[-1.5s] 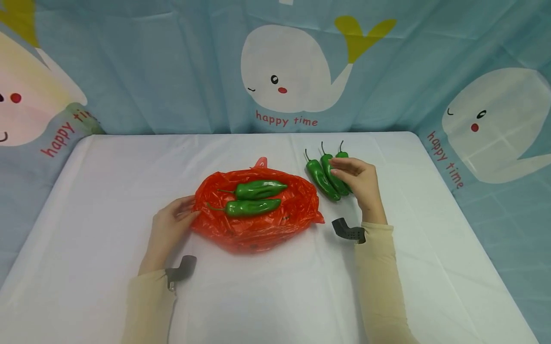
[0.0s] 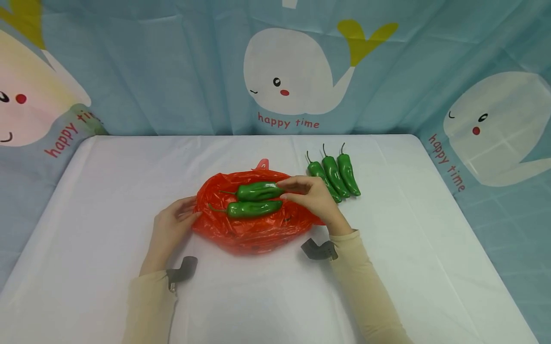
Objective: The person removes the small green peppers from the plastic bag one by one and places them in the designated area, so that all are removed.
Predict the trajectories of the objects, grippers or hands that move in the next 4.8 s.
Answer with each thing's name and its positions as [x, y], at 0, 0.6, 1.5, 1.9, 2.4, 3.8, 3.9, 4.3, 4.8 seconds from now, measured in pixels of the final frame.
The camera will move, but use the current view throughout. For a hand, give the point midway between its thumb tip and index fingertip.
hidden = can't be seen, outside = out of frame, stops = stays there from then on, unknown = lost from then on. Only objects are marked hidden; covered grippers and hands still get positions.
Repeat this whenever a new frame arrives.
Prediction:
green pepper: [253, 208] [253, 208] [253, 209] [253, 209] [253, 209] [251, 208] [251, 206] [254, 198] [256, 191]
right hand: [274, 192] [259, 203] [261, 204] [260, 208] [261, 209] [259, 207] [259, 206] [262, 199] [265, 193]

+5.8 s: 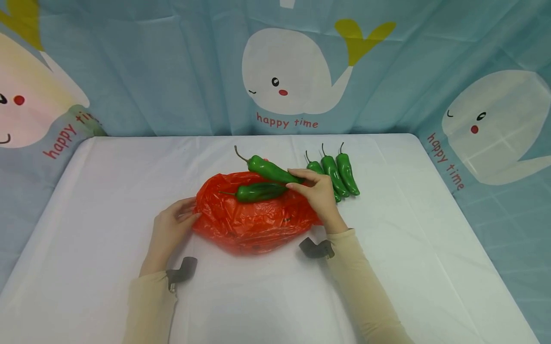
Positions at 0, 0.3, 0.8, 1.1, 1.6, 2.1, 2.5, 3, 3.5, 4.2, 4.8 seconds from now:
green pepper: [273, 172] [279, 168] [292, 161] [299, 158] [305, 156] [322, 154] [339, 152] [363, 156] [362, 164] [361, 169] [361, 172]
right hand: [283, 178] [289, 174] [302, 169] [307, 167] [313, 165] [329, 162] [345, 160] [367, 168] [369, 175] [370, 177] [363, 183]

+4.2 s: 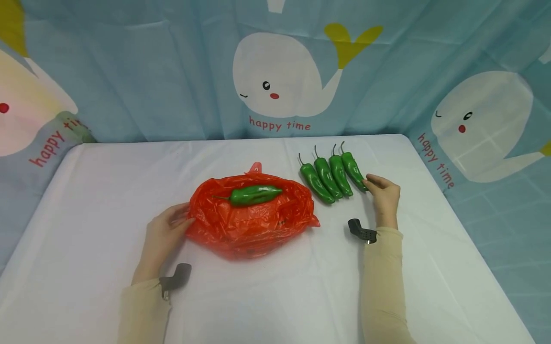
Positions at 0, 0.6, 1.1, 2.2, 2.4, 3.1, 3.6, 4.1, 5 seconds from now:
right hand: [362, 178] [356, 184] [355, 182] [348, 167] [337, 164] [273, 184] [258, 186] [259, 188] [255, 196]

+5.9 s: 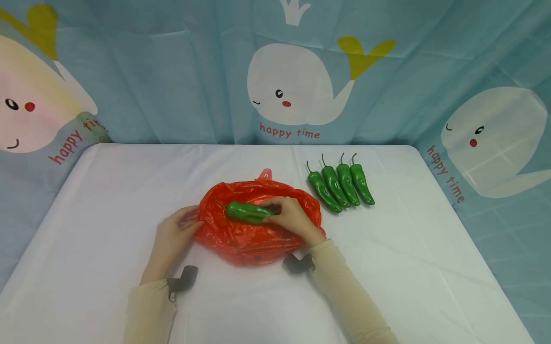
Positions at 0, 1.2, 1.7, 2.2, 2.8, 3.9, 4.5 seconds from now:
green pepper: [252, 213] [252, 208] [256, 200] [267, 189] [285, 178] [332, 165] [349, 165]
right hand: [255, 213] [257, 209] [262, 202] [275, 194] [293, 183] [336, 171] [353, 171]

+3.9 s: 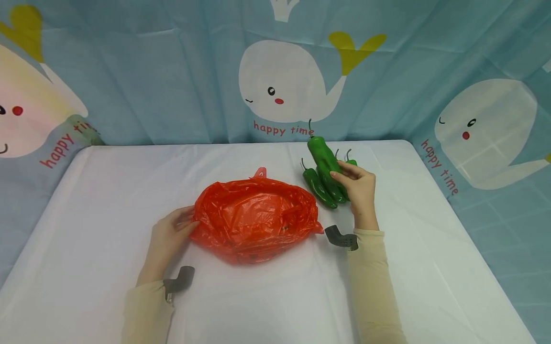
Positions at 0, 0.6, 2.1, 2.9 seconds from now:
green pepper: [326, 161] [343, 161] [368, 173] [369, 177]
right hand: [330, 167] [347, 167] [371, 181] [369, 183]

